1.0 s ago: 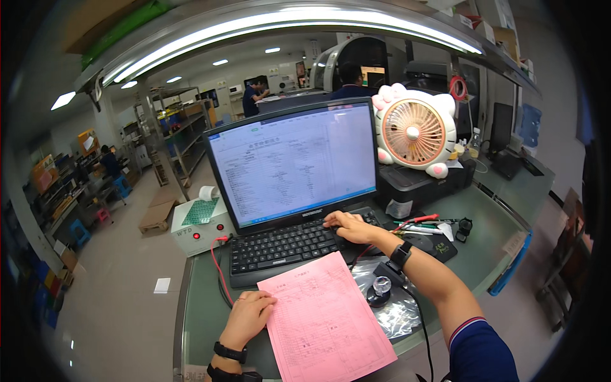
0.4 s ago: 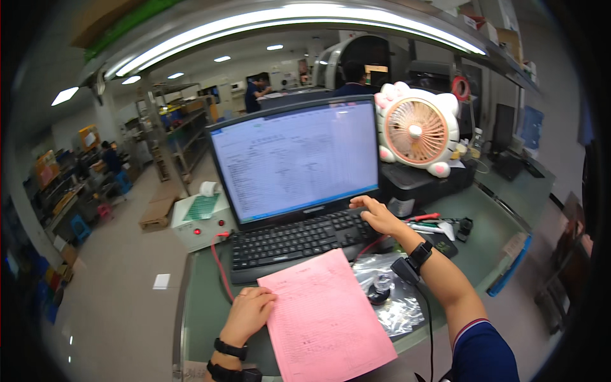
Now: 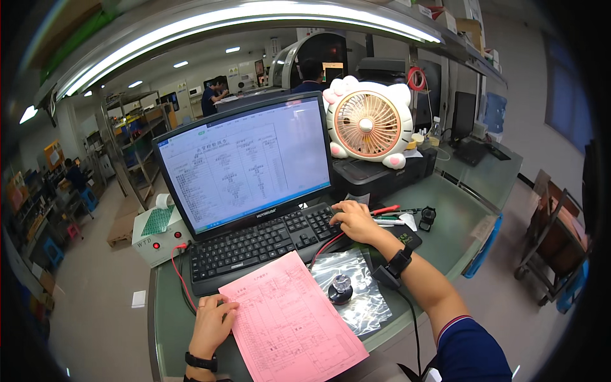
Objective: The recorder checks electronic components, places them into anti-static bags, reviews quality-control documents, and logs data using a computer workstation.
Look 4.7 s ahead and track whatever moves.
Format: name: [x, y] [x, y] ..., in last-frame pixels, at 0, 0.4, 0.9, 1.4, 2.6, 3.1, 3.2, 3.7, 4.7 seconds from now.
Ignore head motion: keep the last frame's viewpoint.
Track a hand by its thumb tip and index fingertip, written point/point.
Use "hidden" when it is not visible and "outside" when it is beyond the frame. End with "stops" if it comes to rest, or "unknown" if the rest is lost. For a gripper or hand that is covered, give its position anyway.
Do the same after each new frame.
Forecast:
right hand: [343, 225]/[333, 225] [361, 224]/[354, 214] [373, 248]/[368, 228] stops

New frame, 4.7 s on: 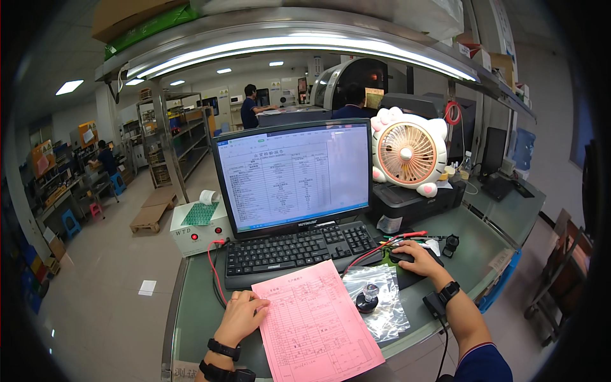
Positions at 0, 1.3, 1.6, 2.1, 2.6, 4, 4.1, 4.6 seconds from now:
right hand: [400, 266]/[395, 251] [332, 231]/[326, 224] [394, 230]/[390, 226] [402, 261]/[403, 244] [404, 265]/[403, 244] [399, 265]/[397, 250] [399, 265]/[397, 250] unknown

